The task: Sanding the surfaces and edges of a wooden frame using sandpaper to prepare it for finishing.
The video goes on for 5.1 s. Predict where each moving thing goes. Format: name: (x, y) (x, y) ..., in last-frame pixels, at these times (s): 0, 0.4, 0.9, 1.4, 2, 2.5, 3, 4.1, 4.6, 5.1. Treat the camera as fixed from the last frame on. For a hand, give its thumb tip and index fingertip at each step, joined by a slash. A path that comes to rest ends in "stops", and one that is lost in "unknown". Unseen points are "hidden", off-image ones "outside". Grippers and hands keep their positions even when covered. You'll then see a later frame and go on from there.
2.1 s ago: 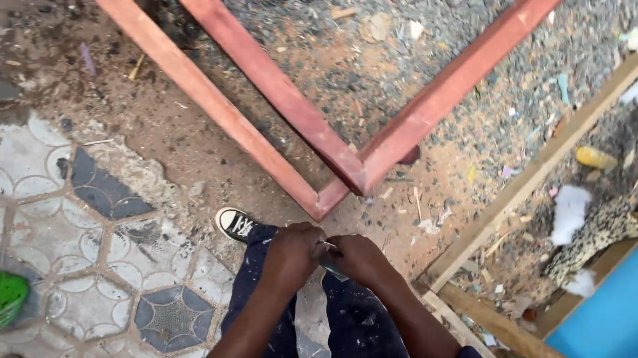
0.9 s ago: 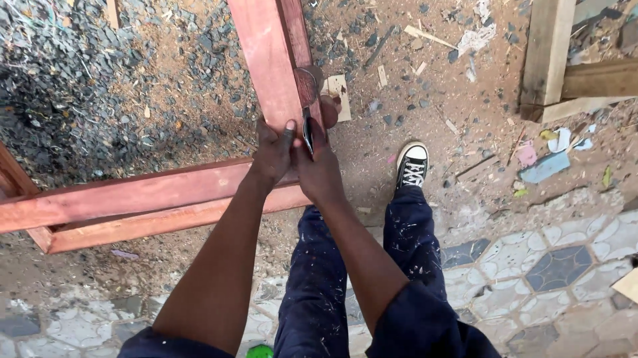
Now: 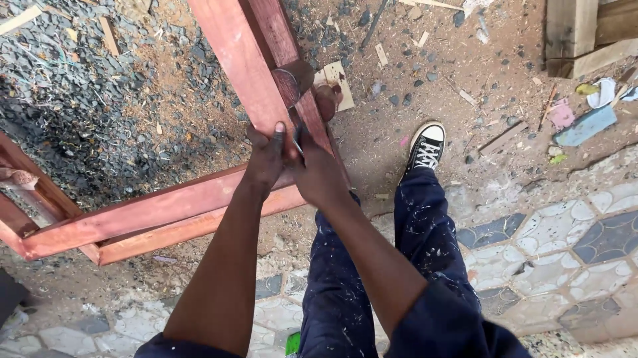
dark grey sandpaper sheet: (298, 141) (364, 202) (391, 176) (387, 174) (348, 161) (350, 160) (370, 156) (307, 71) (296, 68) (307, 70)
left hand: (283, 118)/(260, 119) (294, 133)/(257, 108) (343, 198)/(332, 180) (346, 145)/(336, 129) (343, 135)/(338, 135) (345, 126)/(336, 129) (355, 122)/(344, 127) outside outside outside
right hand: (295, 150)/(297, 128) (371, 191)/(367, 185) (403, 170)/(403, 161) (389, 184)/(388, 168) (346, 159)/(346, 138) (347, 173)/(347, 148) (378, 164)/(372, 145) (317, 86)/(293, 56) (310, 90)/(286, 56) (306, 95)/(299, 71)

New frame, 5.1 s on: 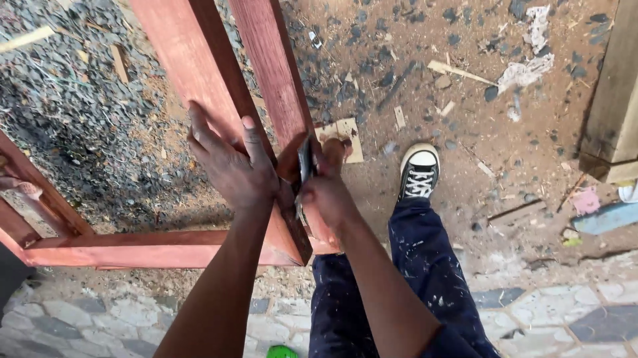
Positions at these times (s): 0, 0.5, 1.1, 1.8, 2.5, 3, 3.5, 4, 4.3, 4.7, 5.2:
dark grey sandpaper sheet: (304, 167) (287, 170) (311, 153) (315, 173) (299, 161) (293, 175) (312, 135) (314, 162) (326, 153) (387, 197) (386, 200)
left hand: (242, 114)/(187, 99) (245, 115)/(189, 102) (246, 112)/(190, 97) (246, 111)/(188, 98) (250, 110)/(195, 93) (250, 113)/(195, 94) (251, 110)/(197, 93) (254, 107)/(197, 93) (262, 108)/(198, 93) (284, 119)/(236, 83) (335, 167)/(309, 150)
right hand: (298, 197)/(296, 163) (273, 195)/(292, 147) (324, 168)/(293, 140) (305, 201)/(306, 170) (309, 196)/(301, 184) (308, 201)/(294, 154) (322, 166)/(307, 124) (304, 191)/(303, 175) (311, 175)/(309, 158) (398, 205)/(396, 176) (397, 204)/(399, 184)

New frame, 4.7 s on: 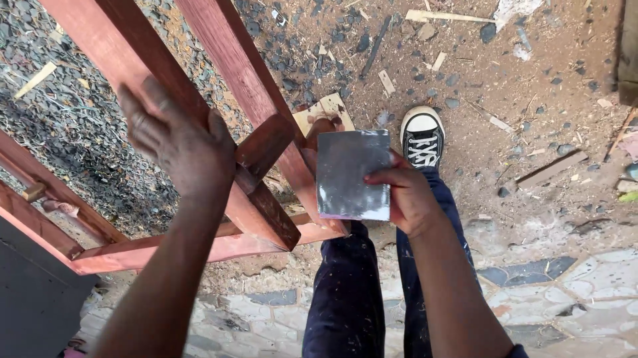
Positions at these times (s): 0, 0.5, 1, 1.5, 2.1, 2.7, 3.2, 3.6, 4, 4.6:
dark grey sandpaper sheet: (353, 175) (363, 179) (368, 178) (330, 141) (320, 147) (330, 163) (337, 154) (332, 145) (322, 134) (334, 204)
left hand: (224, 111)/(160, 83) (300, 153)/(280, 139) (290, 136)/(276, 124) (341, 211)/(323, 186) (325, 199)/(305, 184) (306, 176)/(298, 175) (311, 176)/(303, 175) (312, 178)/(299, 176) (303, 181)/(296, 179) (300, 178)/(299, 176)
right hand: (364, 182)/(361, 152) (374, 181)/(376, 160) (374, 171)/(376, 154) (331, 160)/(324, 132) (338, 167)/(309, 132) (330, 182)/(324, 145) (335, 166)/(329, 147) (311, 157)/(324, 143) (336, 145)/(319, 124) (334, 219)/(329, 183)

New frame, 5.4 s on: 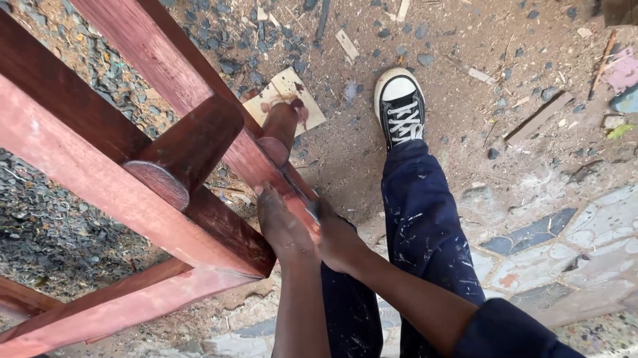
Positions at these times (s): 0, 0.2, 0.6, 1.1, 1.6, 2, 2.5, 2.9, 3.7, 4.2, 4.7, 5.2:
dark grey sandpaper sheet: (312, 210) (311, 215) (359, 194) (396, 171) (425, 117) (356, 95) (212, 70) (175, 32) outside (217, 53) (216, 49) (192, 28)
left hand: (263, 192)/(262, 183) (258, 174)/(266, 167) (319, 153)/(306, 127) (288, 118)/(276, 125) (299, 134)/(287, 123) (238, 97)/(241, 102) outside outside outside outside outside outside
right hand: (308, 229)/(313, 194) (321, 238)/(310, 188) (365, 203)/(361, 180) (408, 174)/(399, 153) (444, 93)/(430, 92) (368, 64)/(359, 75) (200, 57)/(212, 74) (175, 41)/(197, 71) (165, 22)/(173, 47) (224, 78)/(222, 95) (221, 73)/(221, 91) (207, 44)/(220, 59)

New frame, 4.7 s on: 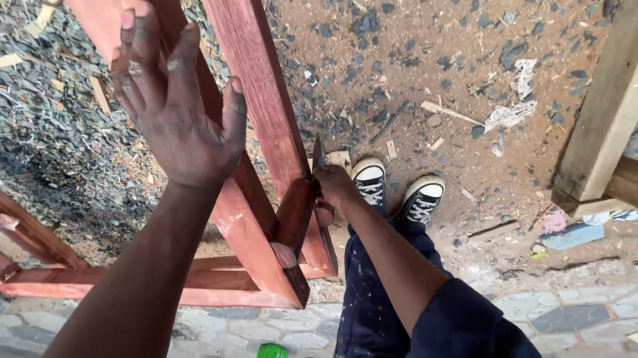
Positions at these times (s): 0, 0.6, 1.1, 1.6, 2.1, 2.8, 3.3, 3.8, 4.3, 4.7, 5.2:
dark grey sandpaper sheet: (318, 153) (312, 143) (278, 90) (285, 104) (154, 4) (219, 127) outside outside outside outside outside
left hand: (240, 86)/(201, 33) (218, 80)/(147, 22) (124, 51)/(70, 36) (125, 54)/(71, 36) (120, 52)/(81, 34) (118, 36)/(160, 69) (107, 36)/(161, 61) (131, 54)/(158, 70) (124, 32)/(161, 69) (108, 4)/(149, 50) (115, 0)/(155, 42)
right hand: (316, 171)/(310, 179) (319, 160)/(320, 165) (265, 106)/(274, 85) (277, 112)/(276, 91) (191, 44)/(182, 16) (224, 204)/(230, 149) (106, 32)/outside (90, 127)/(126, 57) outside outside outside

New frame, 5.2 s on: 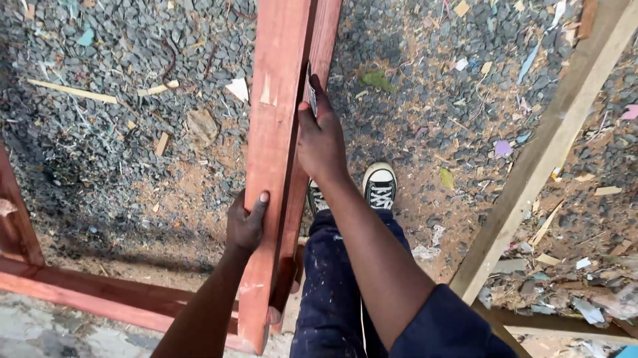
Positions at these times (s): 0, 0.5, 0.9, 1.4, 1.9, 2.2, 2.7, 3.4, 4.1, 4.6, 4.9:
dark grey sandpaper sheet: (311, 92) (297, 92) (290, 115) (289, 95) (284, 128) (282, 131) (290, 86) (279, 278) (362, 254) (346, 232) (271, 280)
left hand: (268, 192)/(264, 195) (254, 97)/(270, 110) (263, 89)/(267, 117) (262, 86)/(267, 109) (265, 84)/(270, 113) (259, 91)/(256, 124) (261, 89)/(261, 120) (262, 100)/(245, 110) (279, 295)/(284, 278) (268, 203)/(273, 182) (268, 195)/(244, 170)
right hand: (292, 121)/(301, 100) (281, 132)/(295, 99) (270, 139)/(299, 103) (266, 134)/(292, 106) (265, 153)/(290, 109) (259, 140)/(288, 107) (284, 130)/(290, 76) (271, 270)/(271, 250) (384, 258)/(378, 247) (350, 235)/(352, 222) (268, 307)/(273, 271)

